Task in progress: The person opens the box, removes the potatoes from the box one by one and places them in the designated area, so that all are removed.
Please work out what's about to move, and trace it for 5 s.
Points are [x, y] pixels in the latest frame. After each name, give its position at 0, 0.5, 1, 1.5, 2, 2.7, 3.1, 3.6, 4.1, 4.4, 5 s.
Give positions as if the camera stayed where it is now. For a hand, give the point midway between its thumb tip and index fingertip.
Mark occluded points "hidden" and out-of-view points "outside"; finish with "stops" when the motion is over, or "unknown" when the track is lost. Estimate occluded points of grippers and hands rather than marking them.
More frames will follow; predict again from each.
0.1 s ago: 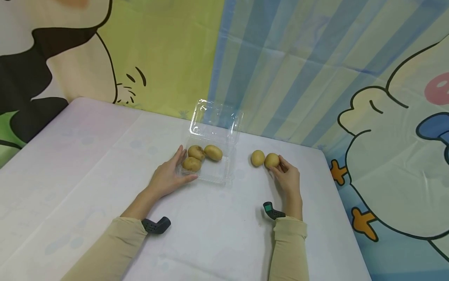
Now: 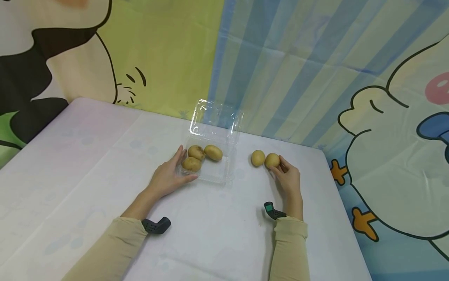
round golden-brown potato: [192, 164] [192, 164] [192, 164] [192, 164] [192, 164] [192, 164] [192, 164] [192, 164] [192, 164] [195, 164] [205, 166]
right hand: [274, 161] [273, 162] [275, 161] [277, 156] [253, 144] [209, 158] [193, 165] [193, 170] [191, 167] [193, 165] [205, 165]

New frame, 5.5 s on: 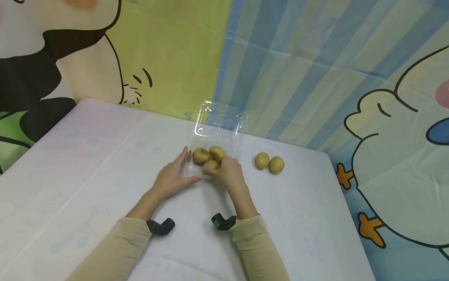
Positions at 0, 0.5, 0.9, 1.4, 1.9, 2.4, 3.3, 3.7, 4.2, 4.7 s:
round golden-brown potato: [211, 167] [213, 167] [214, 167] [214, 166] [216, 165] [219, 164] [228, 160] [243, 159] [268, 159] [289, 161]
right hand: [208, 169] [209, 166] [210, 167] [210, 165] [211, 165] [215, 164] [224, 160] [239, 160] [264, 159] [288, 160]

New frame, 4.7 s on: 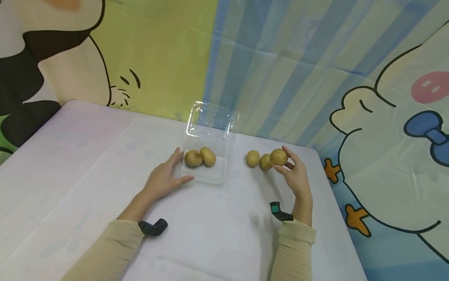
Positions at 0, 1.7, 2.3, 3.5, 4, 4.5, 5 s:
round golden-brown potato: [279, 158] hidden [281, 168] stops

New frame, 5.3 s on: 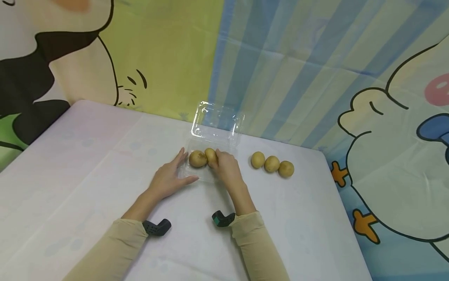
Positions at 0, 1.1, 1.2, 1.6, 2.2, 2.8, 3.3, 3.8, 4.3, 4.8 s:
oval yellow potato: [211, 157] [211, 161] [211, 160] [212, 159] [217, 156] [239, 152] [257, 158] [262, 165] [259, 176] [257, 178]
right hand: [211, 156] [206, 161] [206, 160] [208, 159] [212, 156] [234, 151] [252, 159] [259, 166] [257, 177] [256, 180]

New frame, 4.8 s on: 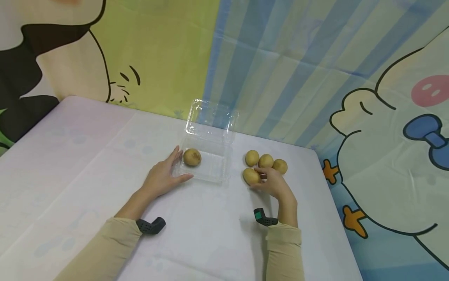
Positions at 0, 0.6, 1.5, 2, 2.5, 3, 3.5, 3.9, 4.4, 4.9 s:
right hand: [251, 178] [252, 178] [253, 165] [230, 145] [200, 153] [190, 156] [189, 157] [188, 158] [189, 161] [191, 161]

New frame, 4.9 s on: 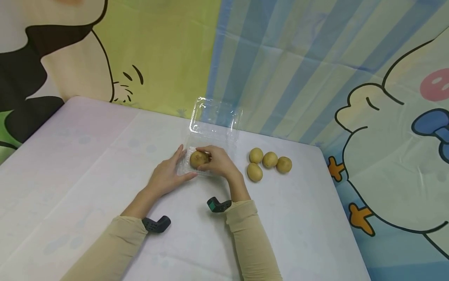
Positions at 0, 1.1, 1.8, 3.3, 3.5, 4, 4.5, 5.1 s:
brownish potato with dark spots: [199, 160] [213, 155] [248, 152] [271, 176] stops
right hand: [194, 159] [209, 154] [246, 152] [271, 174] stops

